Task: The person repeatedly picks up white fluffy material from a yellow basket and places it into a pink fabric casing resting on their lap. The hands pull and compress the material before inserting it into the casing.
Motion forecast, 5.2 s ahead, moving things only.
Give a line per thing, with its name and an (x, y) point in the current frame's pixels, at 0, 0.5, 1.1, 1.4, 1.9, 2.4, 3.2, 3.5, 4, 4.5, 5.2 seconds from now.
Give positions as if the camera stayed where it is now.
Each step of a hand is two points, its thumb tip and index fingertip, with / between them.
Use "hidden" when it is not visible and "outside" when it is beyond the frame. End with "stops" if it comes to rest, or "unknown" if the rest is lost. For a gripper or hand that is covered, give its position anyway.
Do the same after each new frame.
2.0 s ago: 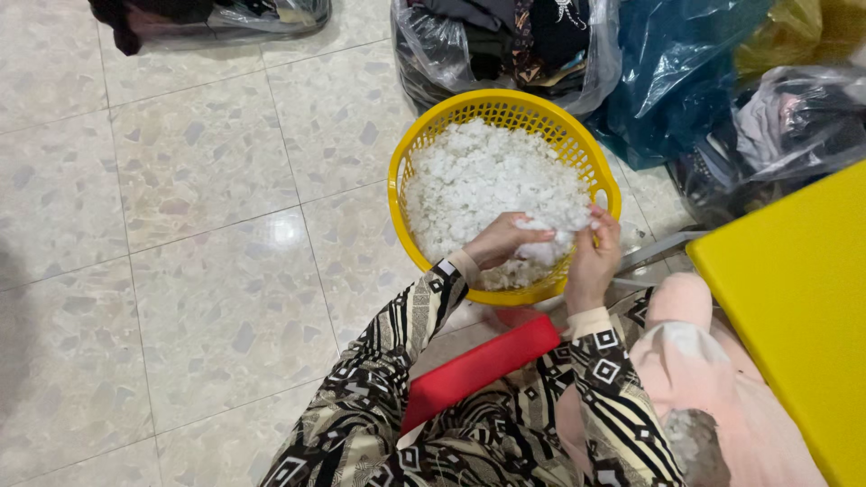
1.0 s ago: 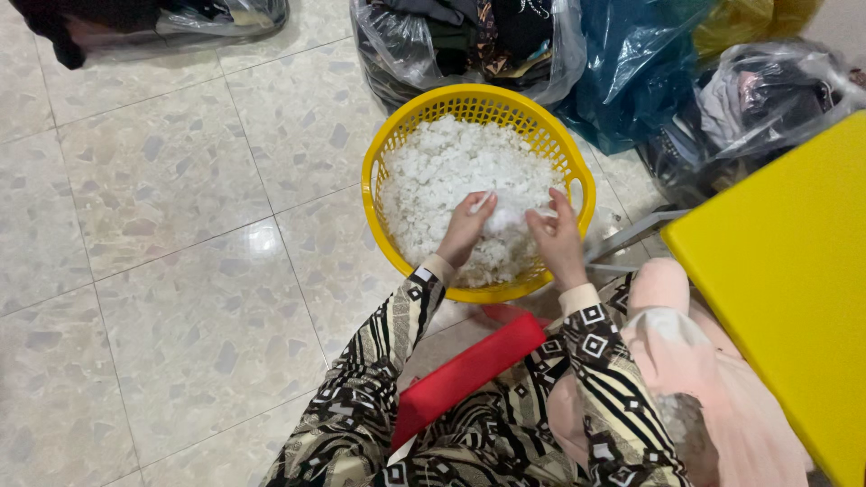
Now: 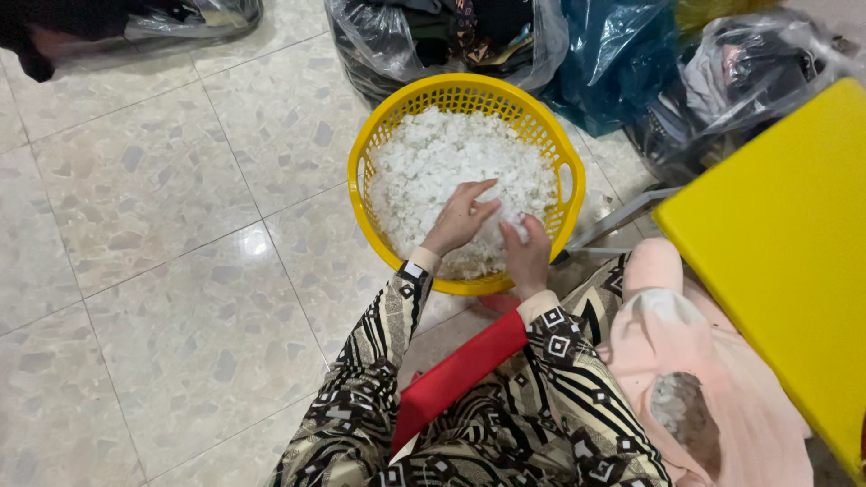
left hand: (494, 204)/(493, 185) (450, 160)/(450, 158) (491, 196)/(493, 195) (447, 176)/(444, 171) (471, 179)/(474, 178) (506, 217)/(506, 210) (495, 202)/(495, 200) (465, 200)/(456, 181) (478, 183)/(480, 182) (503, 211)/(503, 210) (497, 214)/(496, 217)

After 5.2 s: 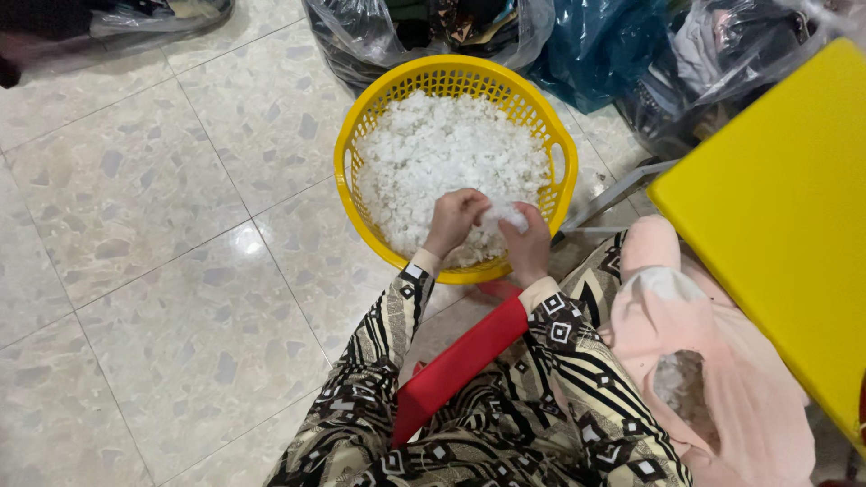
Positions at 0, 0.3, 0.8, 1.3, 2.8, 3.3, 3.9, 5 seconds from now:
left hand: (488, 200)/(487, 203) (451, 167)/(452, 162) (490, 217)/(485, 217) (446, 176)/(449, 174) (482, 213)/(481, 205) (478, 209)/(475, 199) (440, 183)/(427, 169) (450, 183)/(454, 175)
right hand: (501, 221)/(514, 206) (509, 224)/(518, 211) (504, 227)/(513, 217) (511, 219)/(516, 214) (496, 222)/(504, 213) (502, 220)/(508, 210) (505, 221)/(512, 207) (522, 212)/(523, 208)

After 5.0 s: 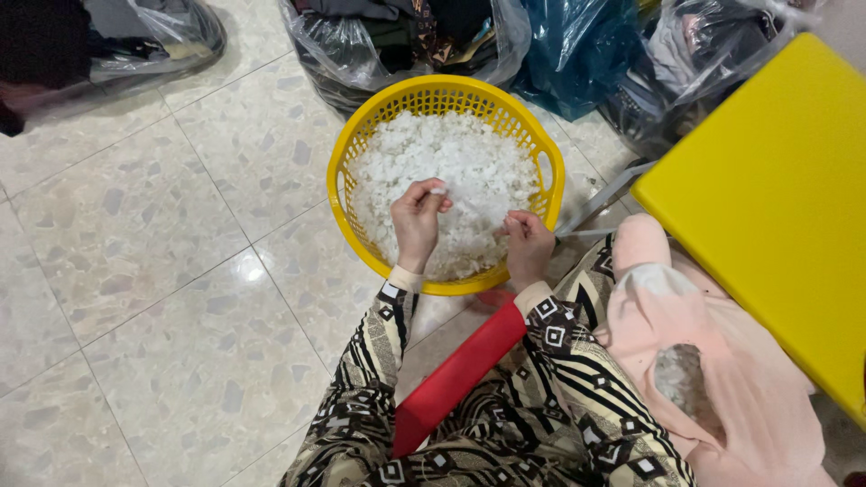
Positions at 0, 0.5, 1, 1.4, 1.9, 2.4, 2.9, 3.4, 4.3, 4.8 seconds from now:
pink plush toy casing: (701, 356) (701, 356) (701, 356) (701, 356) (705, 392) (710, 378) (699, 361) (707, 366) (730, 385) (758, 400)
large white stuffing clump: hidden hidden hidden hidden hidden hidden hidden hidden (740, 376) (759, 382)
left hand: (437, 194)/(441, 186) (486, 214)/(485, 206) (453, 213)/(423, 175) (633, 290)/(665, 278) (660, 352)/(708, 310) (690, 333)/(712, 331) (695, 284)/(683, 279) (669, 271)/(673, 283) (619, 356)/(695, 289) (743, 422)/(804, 357)
right hand: (510, 219)/(511, 215) (494, 219)/(494, 214) (517, 237)/(534, 186) (779, 413)/(797, 384) (736, 403)/(762, 384) (800, 358)/(804, 359) (782, 340)/(795, 337) (711, 351)/(719, 330) (779, 411)/(787, 384) (750, 387)/(769, 364)

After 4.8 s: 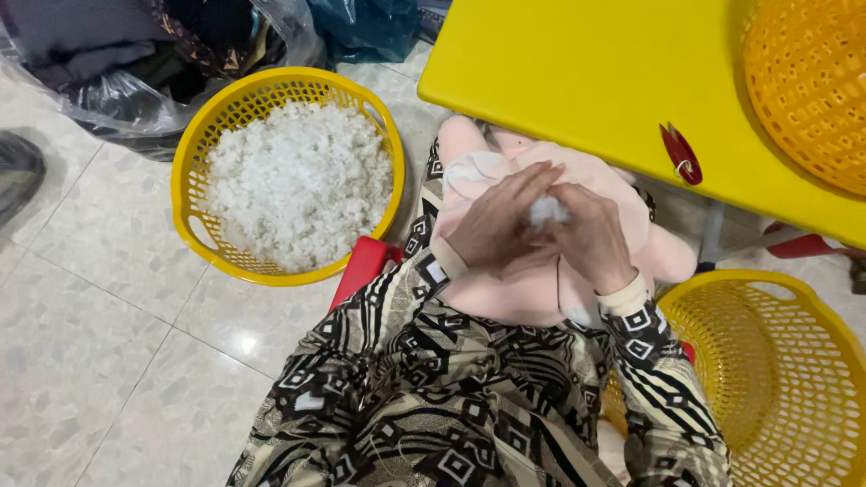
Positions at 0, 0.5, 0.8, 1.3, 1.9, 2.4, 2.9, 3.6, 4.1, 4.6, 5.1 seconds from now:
pink plush toy casing: (548, 230) (548, 230) (548, 230) (546, 220) (541, 219) (545, 206) stops
large white stuffing clump: (545, 211) (514, 193) (502, 186) (472, 168) (348, 119) (298, 178) (254, 212) (264, 201) (295, 217) (283, 213) (271, 198)
left hand: (551, 251)/(554, 171) (490, 198)/(504, 177) (480, 182)/(489, 168) (453, 167)/(465, 153) (329, 117)/(325, 94) (299, 164)/(293, 146) (260, 210)/(256, 207) (244, 193)/(243, 190) (207, 196)/(192, 191) (197, 193)/(196, 189) (278, 199)/(267, 184)
right hand: (547, 219)/(546, 192) (508, 223)/(504, 177) (519, 219)/(519, 166) (512, 221)/(519, 163) (513, 246)/(529, 178) (325, 168)/(318, 121) (261, 103)/(263, 92) (271, 206)/(263, 196) (293, 202)/(287, 189) (300, 201)/(296, 190) (287, 182)/(278, 187)

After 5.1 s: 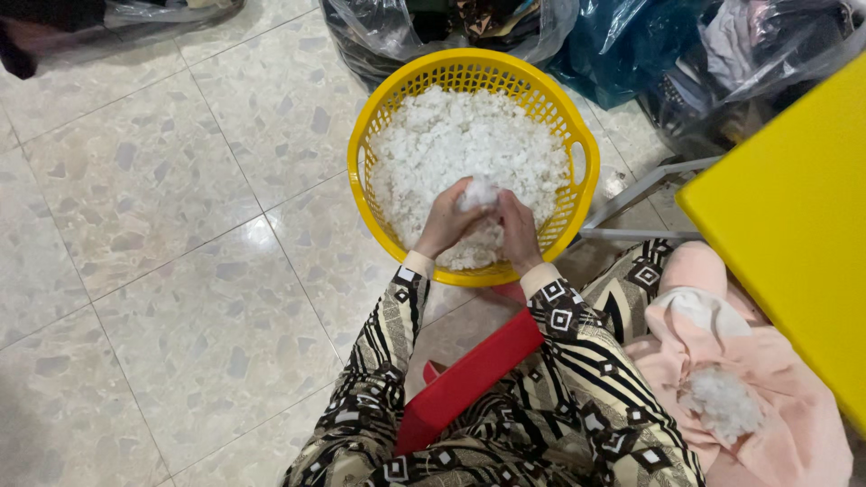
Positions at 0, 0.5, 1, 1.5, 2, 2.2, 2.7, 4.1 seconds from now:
large white stuffing clump: (478, 199) (480, 211) (469, 203) (467, 208) (483, 211) (492, 213) (483, 210) (472, 215)
left hand: (489, 207)/(486, 186) (456, 221)/(457, 209) (456, 214)/(461, 198) (452, 192)/(436, 183) (474, 192)/(471, 188) (437, 171)/(437, 171) (463, 189)/(468, 183) (456, 188)/(484, 197)
right hand: (502, 195)/(486, 190) (529, 193)/(533, 197) (500, 198)/(519, 175) (485, 207)/(521, 173) (496, 216)/(491, 205) (493, 216)/(497, 203) (487, 218)/(486, 211) (480, 204)/(489, 183)

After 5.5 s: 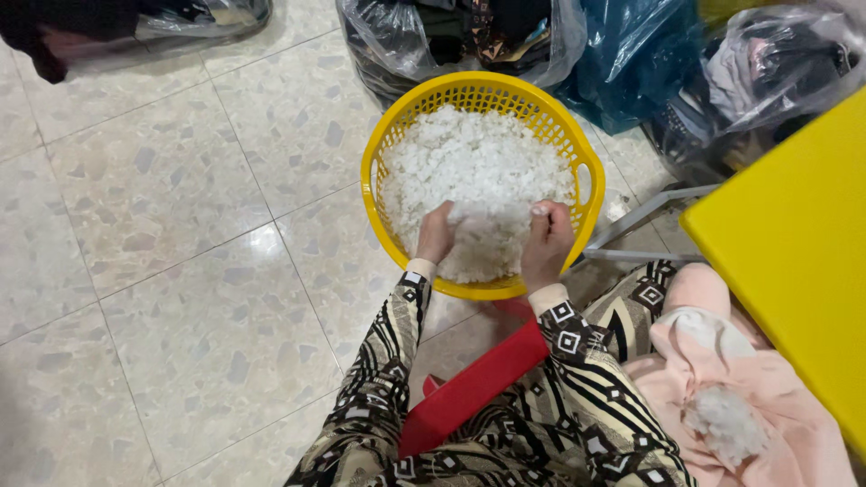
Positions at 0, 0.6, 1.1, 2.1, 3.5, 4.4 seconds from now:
large white stuffing clump: (484, 221) (482, 225) (509, 217) (500, 226) (489, 220) (485, 224)
left hand: (463, 221)/(457, 206) (461, 218)/(447, 208) (474, 215)/(494, 206) (489, 218)/(486, 211) (493, 228)/(484, 203) (482, 241)/(482, 206)
right hand: (538, 209)/(535, 212) (537, 211)/(539, 209) (504, 222)/(514, 203) (506, 227)/(508, 220) (510, 225)/(505, 217) (500, 231)/(507, 213)

